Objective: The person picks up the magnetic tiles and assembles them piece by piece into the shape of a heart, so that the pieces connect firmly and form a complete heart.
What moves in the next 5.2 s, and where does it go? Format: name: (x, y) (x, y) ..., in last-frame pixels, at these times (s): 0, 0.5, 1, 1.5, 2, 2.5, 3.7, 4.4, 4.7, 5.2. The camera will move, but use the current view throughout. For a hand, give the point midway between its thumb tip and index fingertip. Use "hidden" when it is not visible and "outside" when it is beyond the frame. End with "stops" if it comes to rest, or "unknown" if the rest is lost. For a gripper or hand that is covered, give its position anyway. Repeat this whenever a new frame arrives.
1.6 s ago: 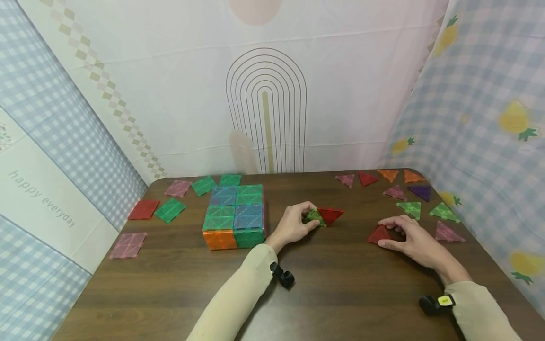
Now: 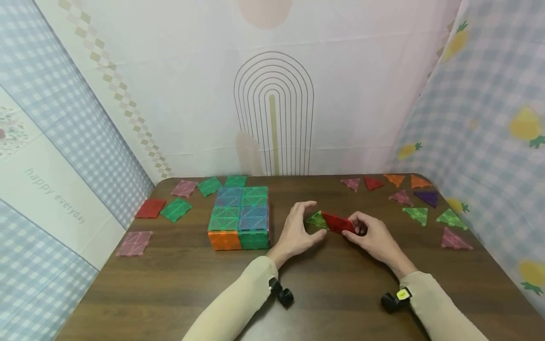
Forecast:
light green triangle tile: (317, 220) (309, 213) (293, 203) stops
red triangle tile: (332, 221) (320, 216) (299, 208) stops
red triangle tile: (345, 226) (330, 225) (304, 219) (303, 221) stops
pink triangle tile: (454, 241) (454, 241) (454, 241) (454, 241) (454, 241) (454, 241) (454, 241) (439, 242) (397, 246) (335, 253)
left hand: (322, 216) (310, 249) (305, 257) (301, 258) (228, 202) (216, 206) (218, 207) (222, 206) (268, 222) (329, 250)
right hand: (346, 230) (331, 230) (306, 225) (305, 225) (335, 230) (366, 235) (443, 222) (428, 239) (393, 246) (336, 256)

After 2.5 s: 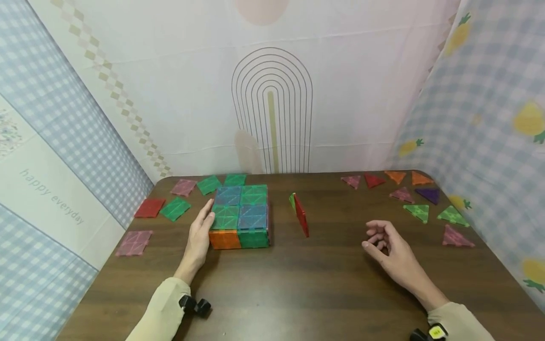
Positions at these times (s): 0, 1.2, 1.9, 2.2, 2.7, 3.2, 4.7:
pink triangle tile: (455, 238) (455, 238) (441, 240) (398, 244) (335, 252) (329, 255) (326, 255)
light green triangle tile: (418, 211) (418, 211) (418, 211) (418, 211) (418, 211) (418, 211) (387, 226)
left hand: (215, 205) (217, 206) (221, 205) (267, 221) (329, 249) (324, 254) (324, 255)
right hand: (366, 233) (444, 219) (429, 237) (393, 244) (336, 255) (336, 252) (386, 224)

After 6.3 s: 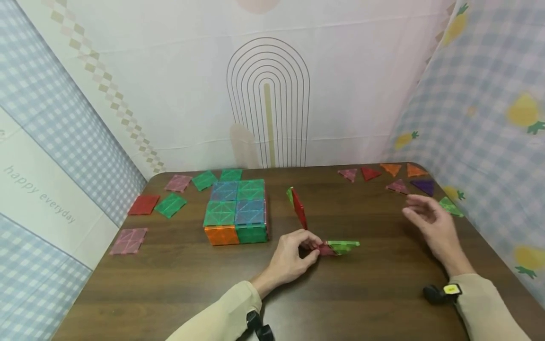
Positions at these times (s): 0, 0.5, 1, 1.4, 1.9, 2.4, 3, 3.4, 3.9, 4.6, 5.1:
pink triangle tile: (324, 249) (325, 249) (325, 250) (324, 249) (323, 246) (323, 246) (334, 218) (319, 199) (309, 191) stops
light green triangle tile: (341, 246) (342, 247) (341, 247) (340, 245) (339, 242) (337, 244) (349, 219) (328, 201) (315, 193) stops
light green triangle tile: (450, 207) (447, 207) (439, 212) (422, 221) (381, 235) (353, 246) (364, 228) (337, 212) (321, 205) (323, 210) (323, 210)
right hand: (407, 205) (446, 205) (437, 217) (421, 221) (379, 237) (352, 250) (361, 232) (339, 218) (324, 211) (340, 204) (389, 192)

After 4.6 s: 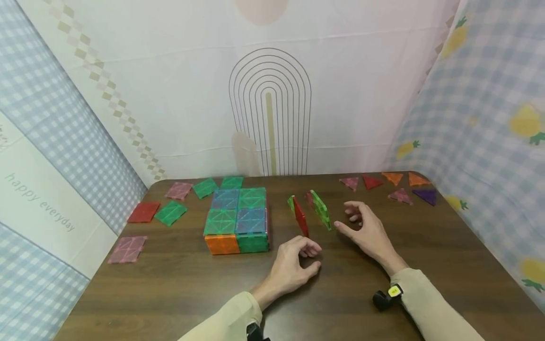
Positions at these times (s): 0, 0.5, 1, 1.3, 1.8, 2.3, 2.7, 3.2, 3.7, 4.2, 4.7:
pink triangle tile: (400, 196) (400, 196) (394, 198) (389, 210) (361, 244) (333, 263) (331, 264) (327, 262) (323, 259) stops
dark purple triangle tile: (427, 195) (427, 195) (427, 195) (427, 195) (427, 195) (427, 195) (427, 195) (427, 195) (424, 195) (414, 209) (406, 221)
right hand: (342, 213) (392, 200) (391, 206) (385, 218) (358, 248) (337, 264) (360, 235) (426, 203) (426, 202) (416, 211) (402, 217)

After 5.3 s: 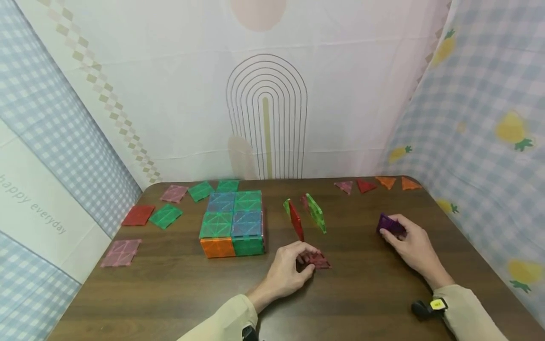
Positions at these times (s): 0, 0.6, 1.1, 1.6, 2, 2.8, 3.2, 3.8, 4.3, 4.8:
dark purple triangle tile: (390, 225) (342, 255) (335, 257) stops
pink triangle tile: (344, 187) (344, 187) (344, 187) (344, 187) (344, 187) (344, 187) (344, 195) (348, 219) (363, 230) (360, 247)
right hand: (382, 227) (341, 258) (338, 255) (357, 222) (363, 204) (350, 200) (348, 205) (351, 220) (362, 230) (356, 249)

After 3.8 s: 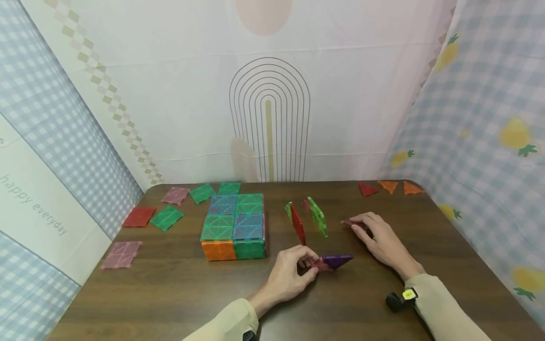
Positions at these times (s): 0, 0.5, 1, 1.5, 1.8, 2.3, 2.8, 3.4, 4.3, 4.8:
pink triangle tile: (320, 264) (320, 265) (321, 265) (320, 265) (323, 265) (351, 248) (346, 224) (321, 203) stops
dark purple triangle tile: (336, 260) (336, 261) (336, 260) (336, 262) (339, 262) (369, 246) (360, 227) (331, 206) stops
pink triangle tile: (350, 223) (365, 234) (363, 252) (353, 265) (356, 263) (385, 251) (373, 238) (339, 218) stops
right hand: (353, 224) (364, 234) (358, 253) (347, 269) (350, 266) (378, 255) (367, 239) (338, 219) (364, 201) (375, 199)

